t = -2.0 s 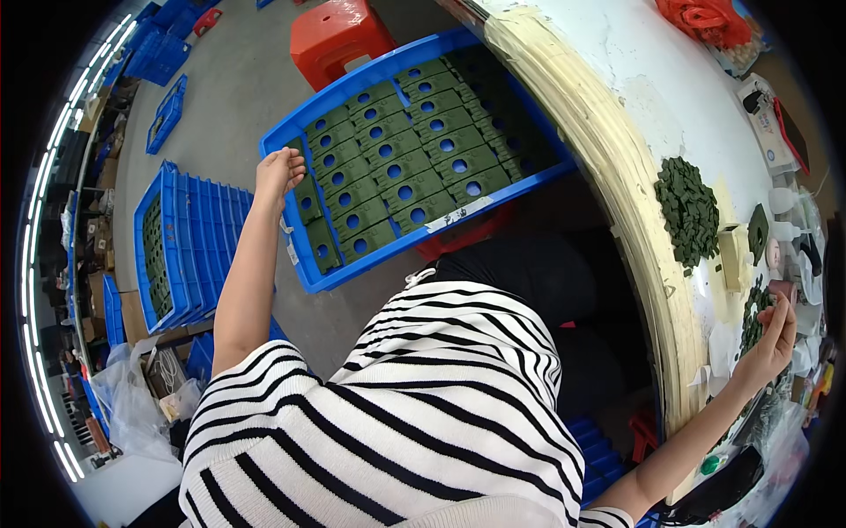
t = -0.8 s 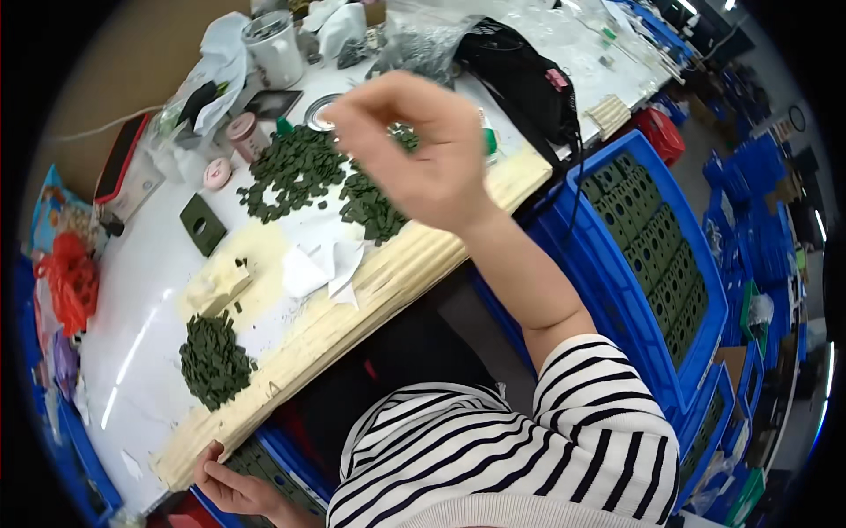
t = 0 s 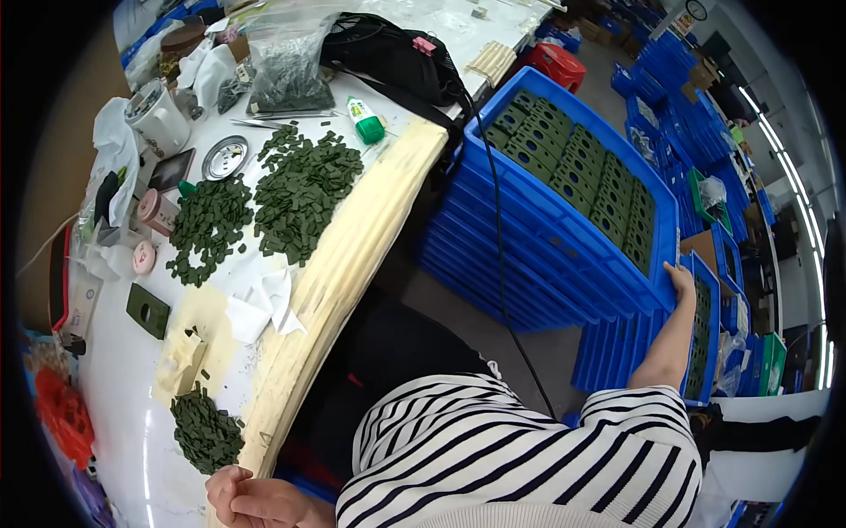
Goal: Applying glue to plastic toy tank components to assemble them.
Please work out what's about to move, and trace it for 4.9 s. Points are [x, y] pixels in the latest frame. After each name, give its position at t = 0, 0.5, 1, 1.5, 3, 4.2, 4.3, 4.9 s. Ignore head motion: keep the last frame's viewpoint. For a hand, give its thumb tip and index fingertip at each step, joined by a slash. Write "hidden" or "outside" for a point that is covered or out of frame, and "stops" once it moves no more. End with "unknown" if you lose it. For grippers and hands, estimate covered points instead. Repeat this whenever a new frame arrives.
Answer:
blue plastic tray: [575, 178] [581, 184] [581, 174] [578, 175] [550, 113] outside outside outside
left hand: [229, 503]/[227, 481] [229, 471]/[229, 449] [228, 459]/[229, 436] [235, 466]/[242, 452] [411, 82]/[395, 90] outside outside outside
right hand: [664, 261]/[669, 266] [706, 270]/[686, 260] [695, 307]/[686, 273] [667, 262]/[648, 260] [687, 233]/[663, 218] outside outside outside

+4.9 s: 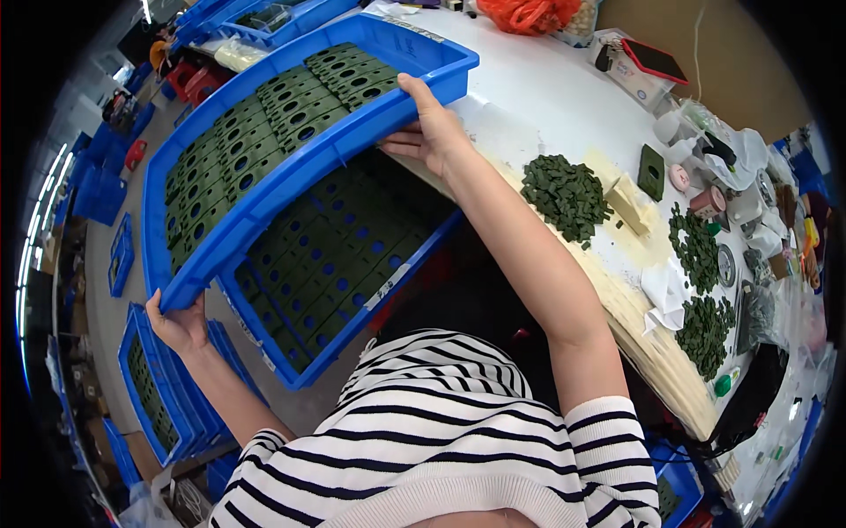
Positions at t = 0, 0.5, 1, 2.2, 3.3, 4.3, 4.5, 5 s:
blue plastic tray: [271, 139] [231, 267] [303, 240] [322, 249] [330, 247] stops
bunch of green plastic tank plates: hidden hidden hidden [363, 216] [364, 212] [357, 203] [354, 151] [531, 75]
left hand: [154, 291]/[167, 279] [165, 428]/[167, 415] [225, 370]/[232, 372] [262, 350]/[254, 349] [385, 246]/[365, 219] [357, 243]/[331, 211] [346, 190]/[322, 156] [526, 89]/[494, 67]
right hand: [401, 77]/[389, 108] [298, 258]/[297, 264] [403, 220]/[397, 230] [425, 221]/[459, 198] [489, 259]/[484, 252] [451, 271]/[449, 264] stops

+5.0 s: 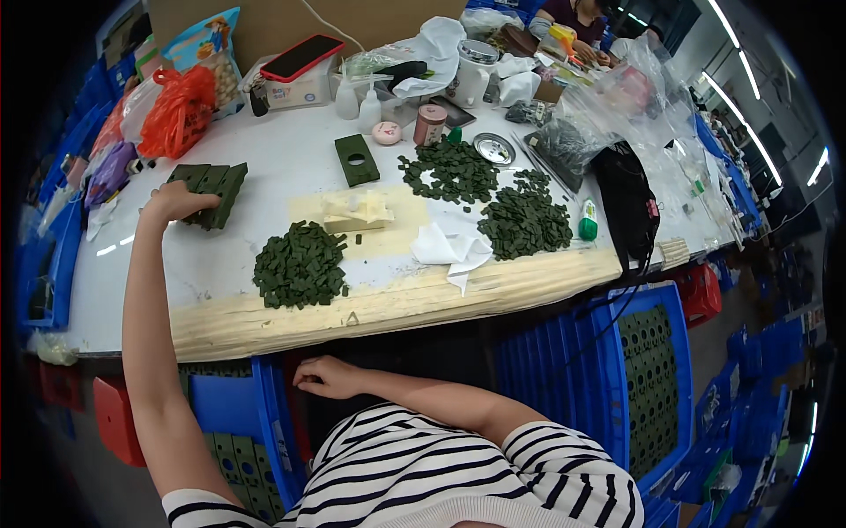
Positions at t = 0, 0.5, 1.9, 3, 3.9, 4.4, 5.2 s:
bunch of green plastic tank plates: [209, 191] [245, 161] [234, 178] stops
bunch of green plastic tank plates: hidden hidden [236, 349] [243, 153] stops
bunch of green plastic tank plates: hidden hidden [167, 401] [167, 401] [167, 401] [177, 395] [178, 354]
left hand: [215, 205]/[189, 206] [258, 162]/[217, 166] [253, 347]/[203, 332] [247, 177]/[209, 177] [141, 380]/[136, 387] [187, 409]/[175, 409] [180, 353]/[154, 342]

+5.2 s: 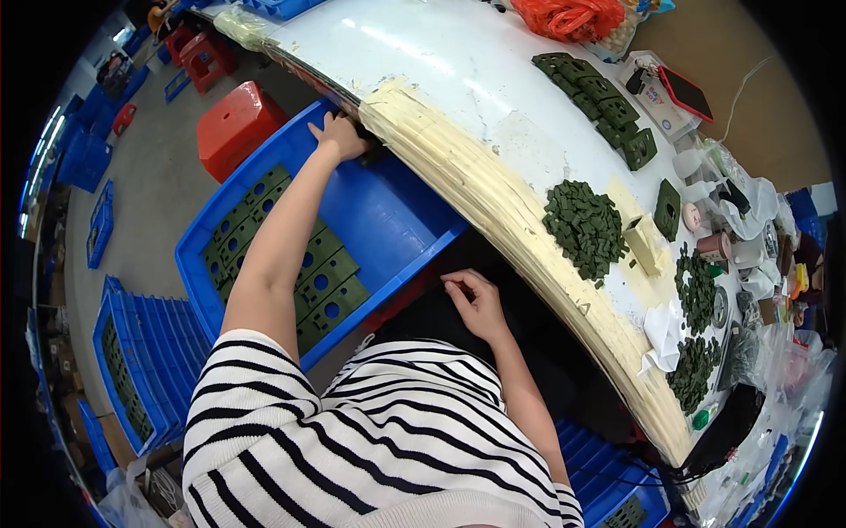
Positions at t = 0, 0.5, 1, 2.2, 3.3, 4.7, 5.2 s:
bunch of green plastic tank plates: [364, 143] [370, 156] [321, 195] [612, 100] [612, 100] [612, 100] hidden
bunch of green plastic tank plates: [317, 264] [317, 264] [317, 264] [317, 264] [317, 264] [315, 252] [629, 85]
left hand: [368, 144]/[353, 113] [368, 157]/[351, 131] [306, 215]/[301, 195] [625, 93]/[617, 66] [412, 194]/[401, 157] [323, 296]/[297, 256] [608, 105]/[564, 58]

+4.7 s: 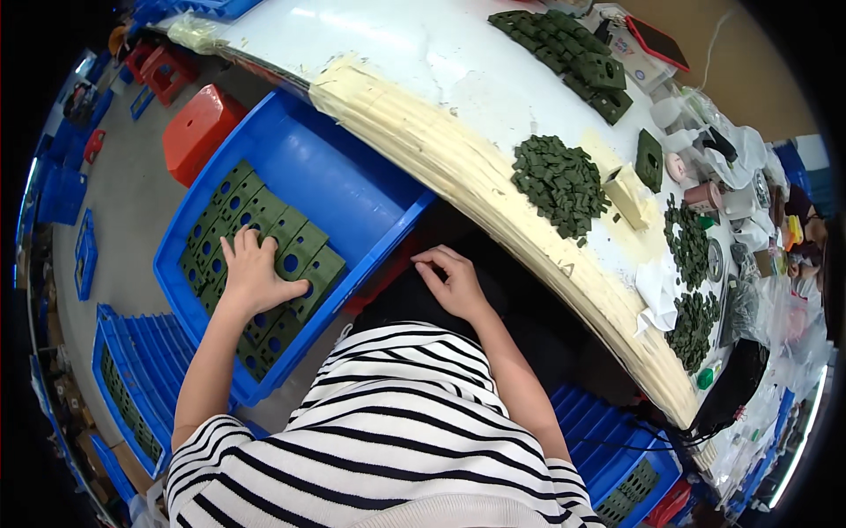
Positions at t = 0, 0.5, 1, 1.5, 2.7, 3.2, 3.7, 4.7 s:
bunch of green plastic tank plates: [284, 244] [582, 31] [593, 64] [606, 79] stops
bunch of green plastic tank plates: hidden hidden hidden hidden [342, 58] [546, 4] [550, 11] outside
left hand: [298, 288]/[267, 251] [572, 55]/[520, 14] [604, 66]/[584, 33] [609, 20]/outside [318, 85]/[301, 76] [538, 3]/outside [545, 12]/outside [275, 345]/[248, 308]

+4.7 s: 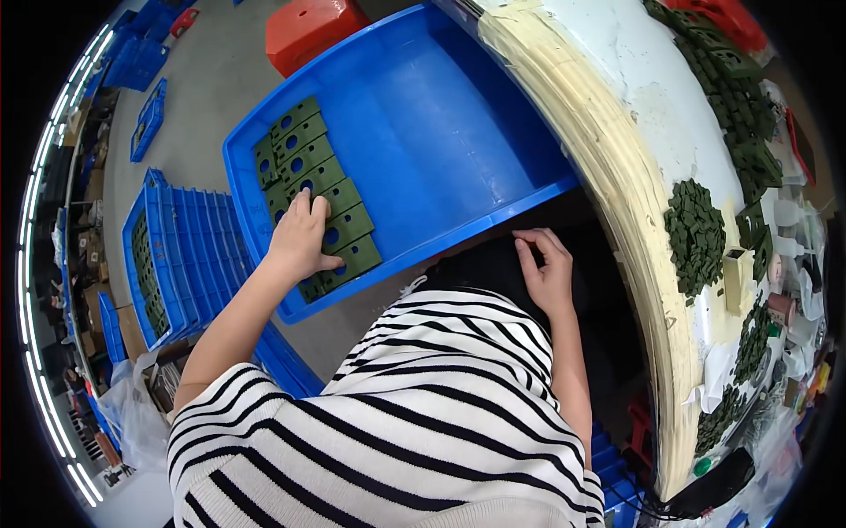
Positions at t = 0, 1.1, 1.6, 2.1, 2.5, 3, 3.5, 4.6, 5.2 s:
bunch of green plastic tank plates: [333, 218] [761, 76] [754, 113] [741, 92] [741, 92] [741, 92] [741, 92] hidden hidden
bunch of green plastic tank plates: [291, 139] [291, 139] [291, 139] [301, 137] [305, 136] [308, 140] [310, 140] [768, 121] [743, 94]
left hand: [337, 264]/[322, 217] [753, 89]/[725, 25] [765, 116]/[753, 75] [590, 15]/[567, 4] [315, 177]/[312, 122] [299, 156]/[294, 124] [298, 156]/[296, 113] [765, 108]/[758, 71] [359, 107]/[334, 97]

